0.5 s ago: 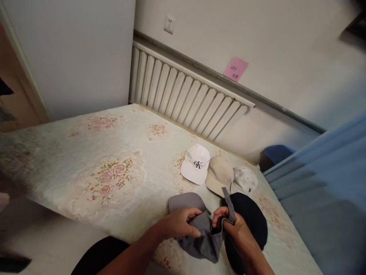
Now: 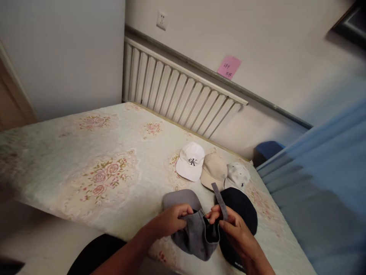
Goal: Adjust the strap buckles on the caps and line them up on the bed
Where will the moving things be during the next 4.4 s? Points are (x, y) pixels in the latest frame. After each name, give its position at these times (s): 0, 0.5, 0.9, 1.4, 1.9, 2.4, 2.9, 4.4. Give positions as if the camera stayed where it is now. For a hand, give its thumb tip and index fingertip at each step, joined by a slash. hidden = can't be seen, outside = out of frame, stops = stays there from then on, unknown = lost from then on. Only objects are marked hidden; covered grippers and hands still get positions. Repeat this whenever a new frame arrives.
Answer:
gray "Always" baseball cap: (193, 227) (197, 239) (203, 248) (201, 247) (201, 246) (201, 245) (209, 255) (200, 248)
left hand: (185, 227)/(193, 222) (197, 248)/(198, 241) (200, 262)/(209, 255) (208, 265)/(210, 252) (211, 270)/(211, 260) (206, 267)/(206, 256) (207, 266)/(207, 255) (208, 266)/(209, 258)
right hand: (220, 221)/(214, 210) (229, 223)/(219, 225) (230, 241)/(224, 231) (215, 252)/(212, 257) (217, 260)/(212, 258) (222, 249)/(209, 252) (242, 238)/(235, 238) (213, 261)/(210, 265)

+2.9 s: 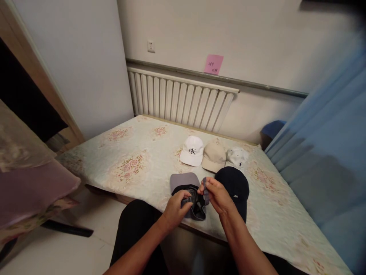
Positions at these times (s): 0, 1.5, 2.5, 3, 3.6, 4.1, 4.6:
left hand: (190, 203)/(191, 198) (189, 201)/(191, 198) (188, 203)/(190, 201) (190, 205)/(190, 202) (190, 211)/(191, 205) (190, 210)/(190, 202) (188, 210)/(190, 202)
right hand: (205, 181)/(204, 184) (193, 199)/(193, 204) (191, 197)/(187, 193) (194, 200)/(192, 201) (191, 194)/(190, 193) (189, 195)/(189, 194) (191, 210)/(189, 202)

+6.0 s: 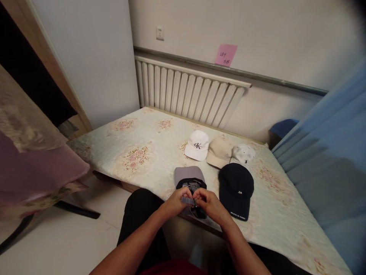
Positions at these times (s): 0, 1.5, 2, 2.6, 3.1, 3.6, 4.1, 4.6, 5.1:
left hand: (196, 202)/(191, 200) (192, 205)/(192, 198) (193, 206)/(195, 201) (194, 206)/(191, 200) (193, 208)/(191, 201) (195, 206)/(191, 200) (197, 208)/(192, 202) (196, 210)/(195, 204) (195, 210)/(195, 207)
right hand: (198, 202)/(193, 199) (197, 202)/(197, 199) (195, 202)/(195, 200) (197, 197)/(198, 199) (197, 196)/(197, 197) (195, 198)/(198, 199) (196, 200)/(198, 201) (196, 203)/(198, 203) (197, 205)/(197, 206)

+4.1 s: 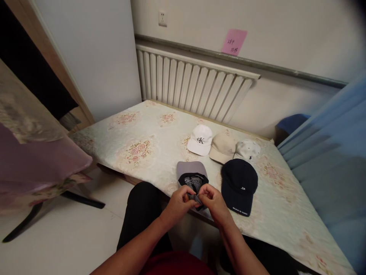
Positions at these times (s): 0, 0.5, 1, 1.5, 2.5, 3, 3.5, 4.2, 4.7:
left hand: (199, 203)/(194, 197) (198, 205)/(196, 199) (197, 205)/(196, 201) (193, 204)/(194, 199) (192, 201)/(193, 198) (193, 198)/(192, 198) (192, 199)/(189, 199) (192, 202)/(191, 201) (187, 199)/(188, 200)
right hand: (198, 196)/(201, 196) (198, 198)/(200, 198) (199, 200)/(199, 201) (198, 203)/(197, 199) (198, 203)/(197, 200) (198, 203)/(193, 198) (199, 204)/(196, 200) (198, 204)/(194, 196) (198, 204)/(195, 207)

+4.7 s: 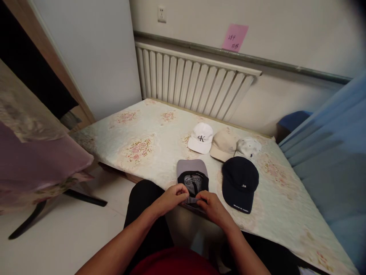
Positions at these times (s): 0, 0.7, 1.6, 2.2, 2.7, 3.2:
gray "Always" baseball cap: (193, 183) (192, 183) (197, 195) (199, 198) stops
left hand: (188, 196)/(189, 197) (191, 190)/(191, 194) (204, 193)/(202, 195) (210, 186)/(205, 191) (208, 173)/(204, 178) (198, 180)/(197, 182)
right hand: (199, 202)/(196, 204) (200, 195)/(198, 198) (206, 192)/(208, 196) (212, 185)/(213, 191) (215, 187)/(212, 189) (222, 179)/(220, 184)

